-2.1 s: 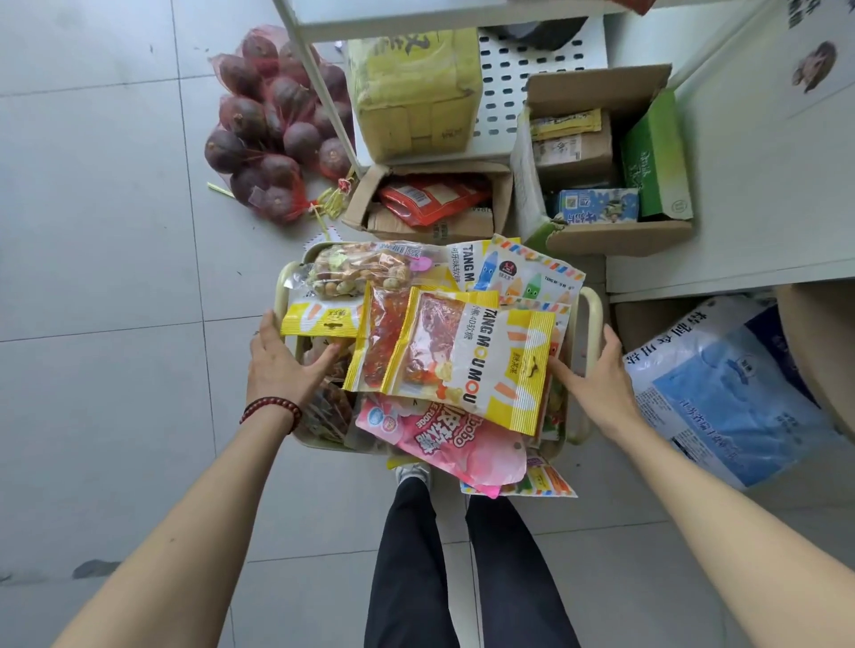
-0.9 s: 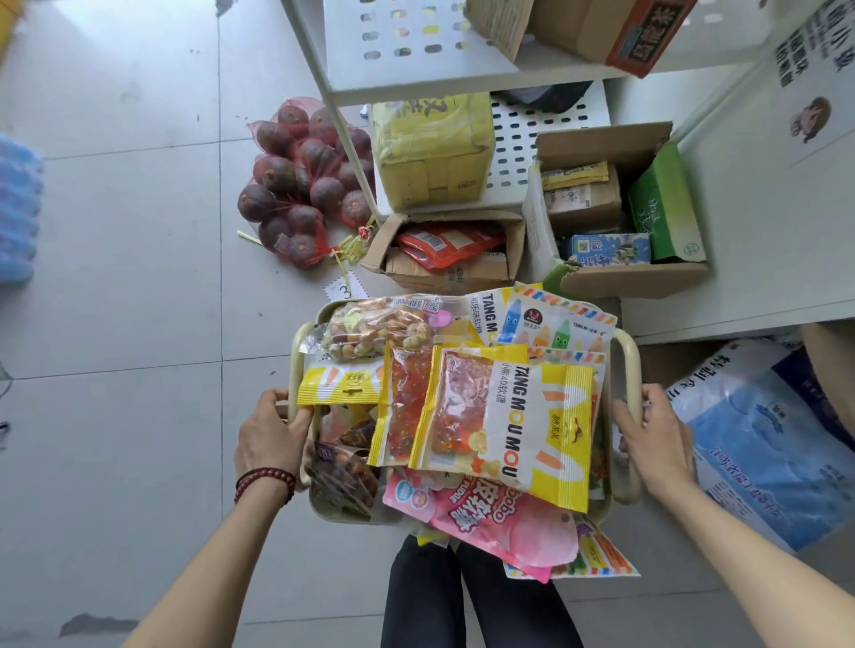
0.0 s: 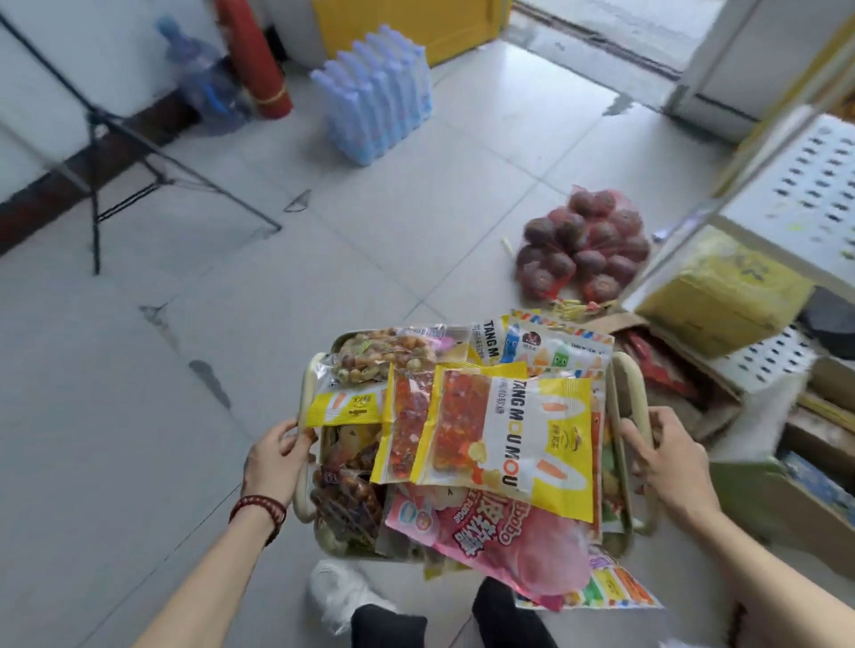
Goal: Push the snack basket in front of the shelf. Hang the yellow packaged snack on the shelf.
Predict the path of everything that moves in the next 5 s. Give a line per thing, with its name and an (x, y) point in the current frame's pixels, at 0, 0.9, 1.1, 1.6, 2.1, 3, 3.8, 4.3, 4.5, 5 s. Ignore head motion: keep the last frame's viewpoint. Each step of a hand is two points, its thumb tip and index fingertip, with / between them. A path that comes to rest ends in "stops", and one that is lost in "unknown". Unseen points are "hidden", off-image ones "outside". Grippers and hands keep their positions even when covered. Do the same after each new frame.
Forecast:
cream snack basket cart: (470, 448) outside outside outside outside outside outside stops
yellow gummy candy packet: (505, 437) (505, 437) (505, 437) (505, 437) (505, 437) (505, 437) (505, 437) outside outside outside
yellow gummy candy packet: (405, 424) (405, 424) (405, 424) (405, 424) (405, 424) (405, 424) (405, 424) outside outside outside
left hand: (309, 432)/(310, 424) outside outside outside outside outside outside outside outside outside
right hand: (622, 421)/(632, 422) (85, 330)/(108, 323) (18, 296)/(40, 294) outside outside outside outside outside outside outside

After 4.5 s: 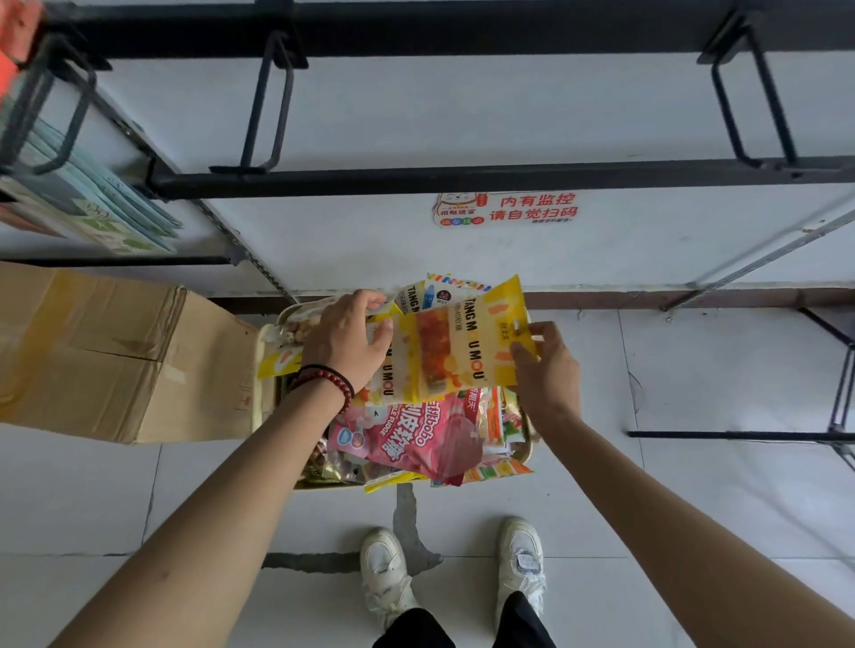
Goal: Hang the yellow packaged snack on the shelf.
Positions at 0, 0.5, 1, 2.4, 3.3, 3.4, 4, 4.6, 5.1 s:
yellow gummy candy packet: (468, 345) (582, 349) (581, 349) hidden hidden hidden hidden hidden hidden
yellow gummy candy packet: (381, 361) (367, 359) (366, 345) hidden hidden hidden hidden hidden hidden
left hand: (387, 317)/(381, 298) (459, 367)/(427, 345) (392, 354)/(404, 332) unknown
right hand: (523, 337)/(524, 326) (611, 347)/(606, 340) (614, 346)/(611, 341) unknown

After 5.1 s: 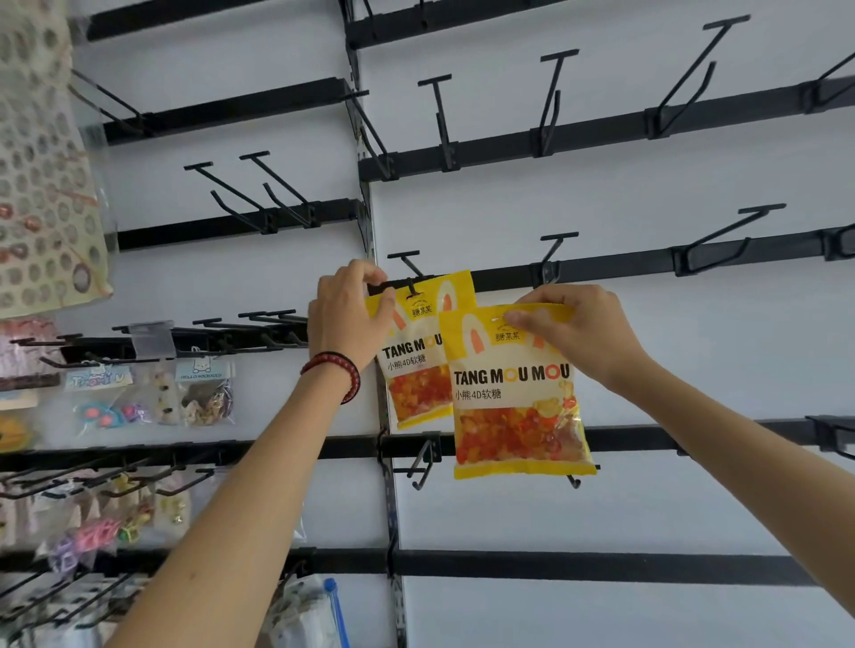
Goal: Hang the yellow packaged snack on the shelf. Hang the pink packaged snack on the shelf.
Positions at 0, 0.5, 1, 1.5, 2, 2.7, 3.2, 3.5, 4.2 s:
yellow gummy candy packet: (516, 390) (436, 363) (414, 346) (419, 358) (429, 354) stops
yellow gummy candy packet: (418, 351) (410, 387) (400, 427) (400, 427) hidden hidden hidden hidden hidden
left hand: (392, 286)/(385, 282) (391, 297)/(375, 317) (370, 278)/(356, 292) (375, 290)/(361, 300) (415, 344)/(406, 316) (378, 423)/(365, 422) (402, 633)/(391, 634) outside outside
right hand: (509, 309)/(513, 315) (432, 287)/(440, 291) (418, 270)/(432, 273) (425, 281)/(435, 283) (438, 340)/(444, 295) (456, 405)/(446, 377) outside/(465, 632) outside outside

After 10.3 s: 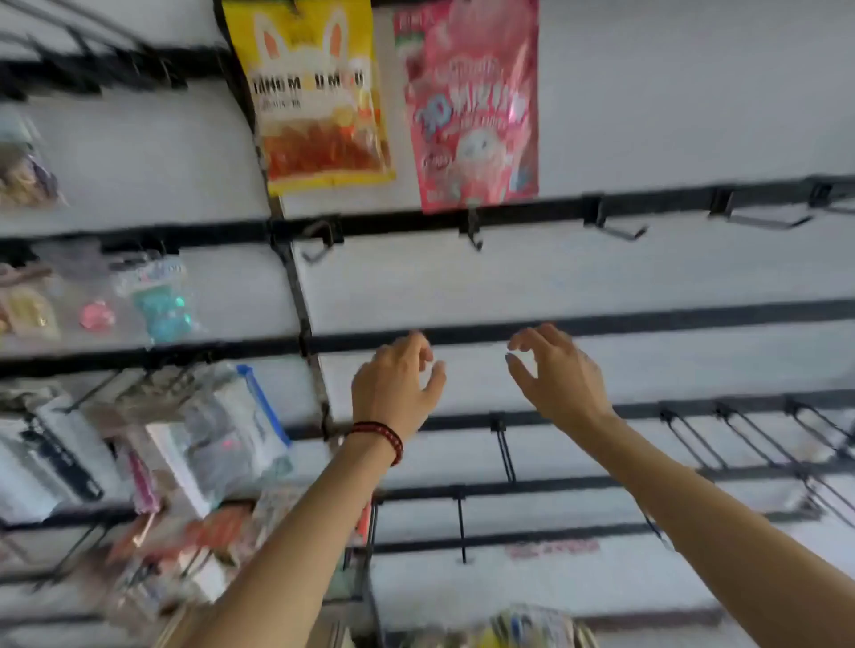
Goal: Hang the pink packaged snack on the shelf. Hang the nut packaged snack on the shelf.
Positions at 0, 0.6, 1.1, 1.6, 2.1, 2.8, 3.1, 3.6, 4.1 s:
left hand: (440, 357)/(426, 358) outside outside outside outside outside outside outside outside
right hand: (511, 353)/(512, 345) (511, 580)/(521, 542) outside outside outside outside outside outside outside

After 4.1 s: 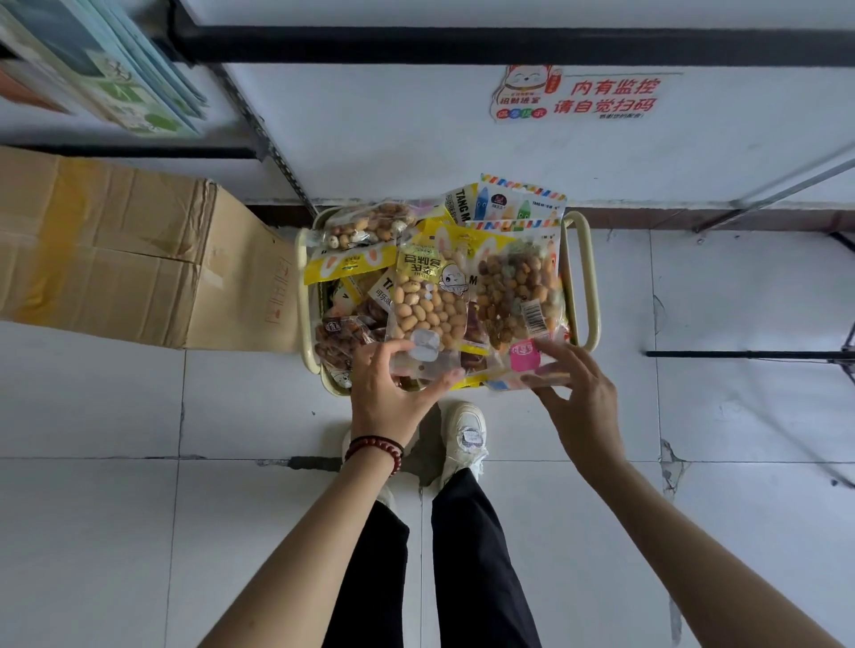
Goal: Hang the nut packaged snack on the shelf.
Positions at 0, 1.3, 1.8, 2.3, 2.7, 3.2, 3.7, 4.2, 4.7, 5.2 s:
clear bag of coated nuts, grey label: (430, 305) (298, 36) hidden hidden hidden hidden hidden hidden hidden hidden

